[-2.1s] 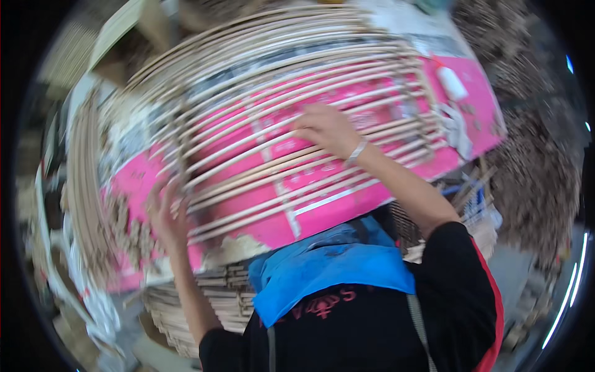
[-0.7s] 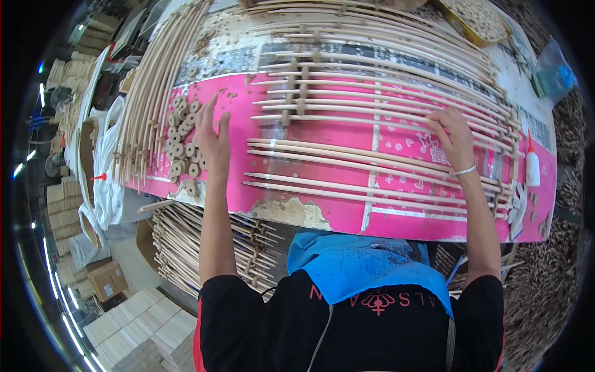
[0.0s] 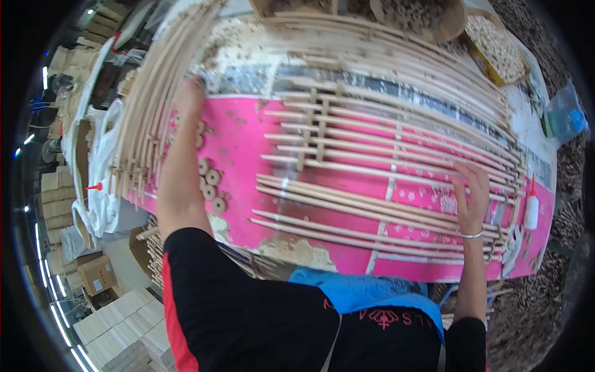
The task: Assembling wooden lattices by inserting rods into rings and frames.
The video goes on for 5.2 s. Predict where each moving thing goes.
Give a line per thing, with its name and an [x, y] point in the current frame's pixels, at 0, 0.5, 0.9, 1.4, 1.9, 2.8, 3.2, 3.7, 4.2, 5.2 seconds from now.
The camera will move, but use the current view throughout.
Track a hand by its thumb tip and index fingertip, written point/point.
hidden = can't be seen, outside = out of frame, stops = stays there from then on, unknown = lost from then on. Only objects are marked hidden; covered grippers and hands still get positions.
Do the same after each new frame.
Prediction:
wooden rod with ball tip: [386, 205] [385, 201] [384, 194] [385, 194] [388, 200] [392, 199] [397, 198] [402, 195] [403, 195] [392, 197]
small brown ring: hidden [228, 135] [242, 165] [248, 163] [276, 173] [289, 179] stops
left hand: [199, 82]/[200, 77] [229, 141]/[228, 128] [240, 170]/[240, 155] [238, 167]/[243, 151] [272, 175]/[239, 142] [286, 180]/[256, 146] [291, 186]/[293, 164] [283, 182]/[287, 164] [282, 182]/[284, 164] [290, 187]/[291, 169]
right hand: [457, 179]/[459, 166] [423, 213]/[426, 205] [417, 206]/[420, 201] [421, 208]/[424, 201] [424, 209]/[429, 202] [423, 206]/[427, 203] [424, 205]/[426, 200] [410, 198]/[413, 194] [413, 204]/[419, 199] [424, 207]/[428, 200]

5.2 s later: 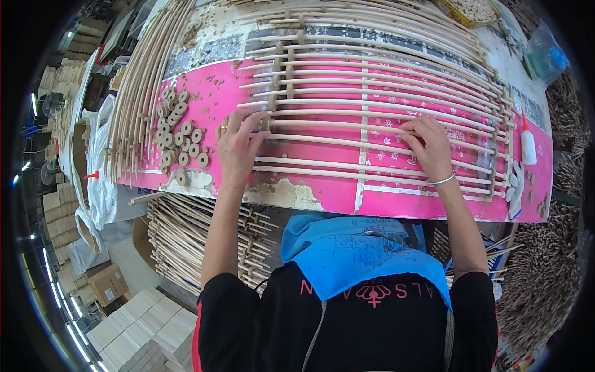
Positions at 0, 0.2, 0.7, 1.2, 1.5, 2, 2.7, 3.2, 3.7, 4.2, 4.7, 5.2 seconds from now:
wooden rod with ball tip: [367, 126] [369, 126] [369, 126] [370, 115] stops
wooden rod with ball tip: [366, 145] [366, 145] [366, 145] [366, 145] [366, 145] [366, 145] [366, 145] [367, 144] [355, 134] [358, 133] [360, 131] [364, 131]
small brown ring: [267, 122] [269, 121] [270, 122] [273, 111] [273, 111] [273, 111] [273, 111] [273, 111] [273, 111] [273, 111] hidden hidden
small brown ring: hidden hidden hidden hidden hidden hidden [179, 50] [215, 118] [219, 126] [219, 123] [239, 125] [253, 125]
left hand: [266, 133]/[263, 114] [267, 132]/[265, 114] [268, 134]/[266, 113] [237, 120]/[219, 98] [205, 100]/[192, 84] [196, 34]/[192, 24] [182, 59]/[178, 47] [206, 125]/[215, 113] [208, 128]/[218, 122] [210, 124]/[221, 121] [231, 121]/[239, 123] [247, 125]/[253, 129]
right hand: [404, 135]/[408, 128] [405, 133]/[408, 129] [406, 132]/[408, 129] [433, 79]/[433, 76] [432, 83]/[433, 80] [447, 93]/[445, 83] [434, 111]/[429, 98] [398, 152]/[400, 143] [393, 142]/[394, 138] [397, 142]/[397, 138] [387, 138]/[389, 131] [392, 135]/[393, 130]

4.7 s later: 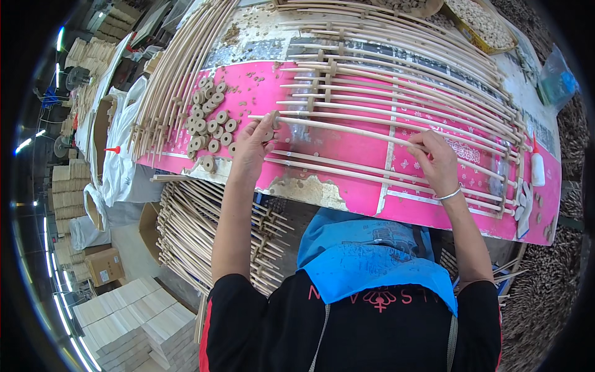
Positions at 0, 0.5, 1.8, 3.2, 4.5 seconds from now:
wooden rod with ball tip: [387, 139] [390, 139] [405, 141] [400, 136] [392, 133]
wooden rod with ball tip: [387, 173] [387, 173] [387, 173] [387, 173] [385, 161]
small brown ring: [275, 120] [289, 122] [303, 119] [302, 120] [308, 120]
left hand: [269, 115]/[274, 119] [283, 120]/[287, 126] [293, 129]/[294, 111] [299, 132]/[299, 111] [241, 137]/[245, 128]
right hand: [410, 147]/[412, 141] [415, 145]/[416, 142] [404, 140]/[409, 139] [412, 144]/[417, 135] [417, 171]/[419, 169]

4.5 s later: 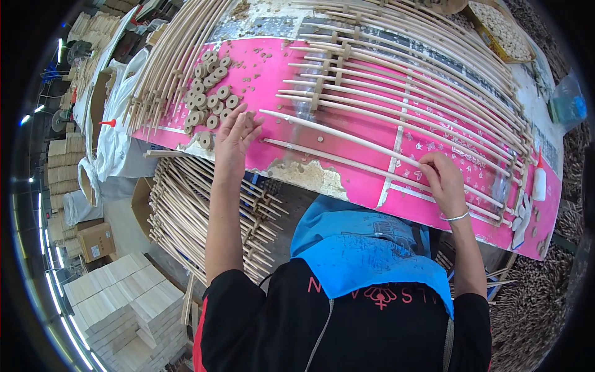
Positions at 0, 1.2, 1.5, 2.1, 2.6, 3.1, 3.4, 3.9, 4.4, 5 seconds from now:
wooden rod with ball tip: [390, 153] [394, 146] [395, 143] [398, 145] [399, 141] [418, 150] [420, 150] [427, 151] [420, 142] hidden
small brown ring: [249, 118] [283, 111] [287, 111] [302, 114] [308, 117] stops
left hand: [242, 114]/[247, 104] [272, 103]/[256, 94] [279, 104]/[260, 93] [289, 116]/[266, 86] [305, 128]/[306, 107] [295, 126]/[297, 104] [294, 126]/[295, 104] [290, 126]/[294, 107] [251, 112]/[247, 98] [223, 72]/[218, 58]
right hand: [423, 168]/[425, 165] [420, 161]/[426, 154] [421, 155]/[424, 152] [422, 158]/[425, 151] [419, 151]/[423, 148] [417, 155]/[421, 146] [417, 152]/[421, 147] [412, 148]/[418, 144] [430, 188]/[441, 171] [442, 192]/[445, 187]

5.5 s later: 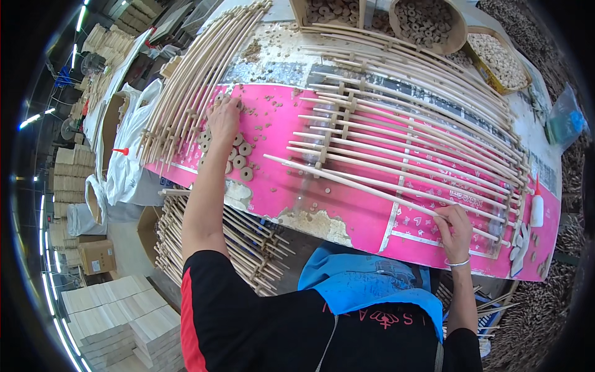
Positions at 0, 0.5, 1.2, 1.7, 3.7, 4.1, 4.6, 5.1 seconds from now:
wooden rod with ball tip: [395, 199] [395, 182] [390, 190] [391, 193] [411, 204] [413, 203] [393, 200] [395, 201]
small brown ring: [236, 102] [258, 128] [274, 155] [285, 168] [305, 183] [307, 183] [311, 186] [311, 187]
left hand: [234, 107]/[236, 97] [248, 125]/[259, 122] [264, 152]/[275, 151] [275, 166]/[282, 165] [298, 190]/[302, 173] [299, 189]/[301, 174] [308, 194]/[309, 178] [309, 196]/[309, 181]
right hand: [438, 218]/[440, 214] [440, 208]/[442, 204] [435, 213]/[439, 208] [434, 211]/[437, 207] [425, 212]/[431, 210] [428, 210]/[434, 209] [436, 212]/[440, 210] [439, 213]/[443, 211]

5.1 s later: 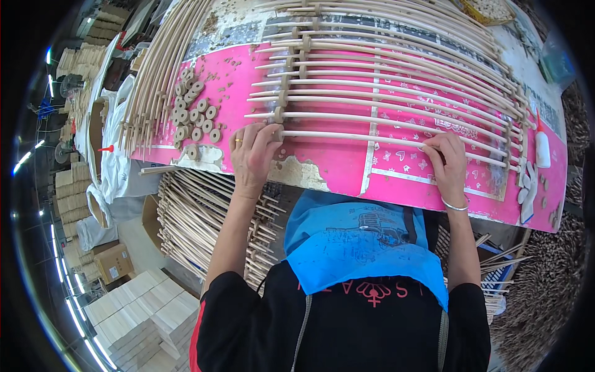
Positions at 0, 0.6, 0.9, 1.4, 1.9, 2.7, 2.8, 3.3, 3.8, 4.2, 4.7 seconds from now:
bunch of wooden rods with rings: hidden [384, 26] [384, 26] [384, 26] [395, 32] [380, 13] [359, 4] [121, 229] [203, 241] [211, 250] hidden
left hand: [279, 144]/[275, 128] [277, 145]/[272, 123] [277, 105]/[276, 85] [369, 22]/[379, 13] [372, 27]/[381, 20] [366, 12]/[390, 1] [343, 1]/outside [131, 236]/[116, 232] [203, 247]/[195, 246] [212, 243]/[210, 243] [233, 123]/[229, 107]
right hand: [427, 148]/[431, 146] [427, 149]/[432, 144] [462, 170]/[461, 165] [459, 179]/[458, 175] [453, 179]/[455, 176] [456, 175]/[454, 173] [459, 174]/[457, 172] [463, 164]/[462, 162] [471, 160]/[471, 156] [467, 166]/[466, 166] [459, 173]/[460, 172]

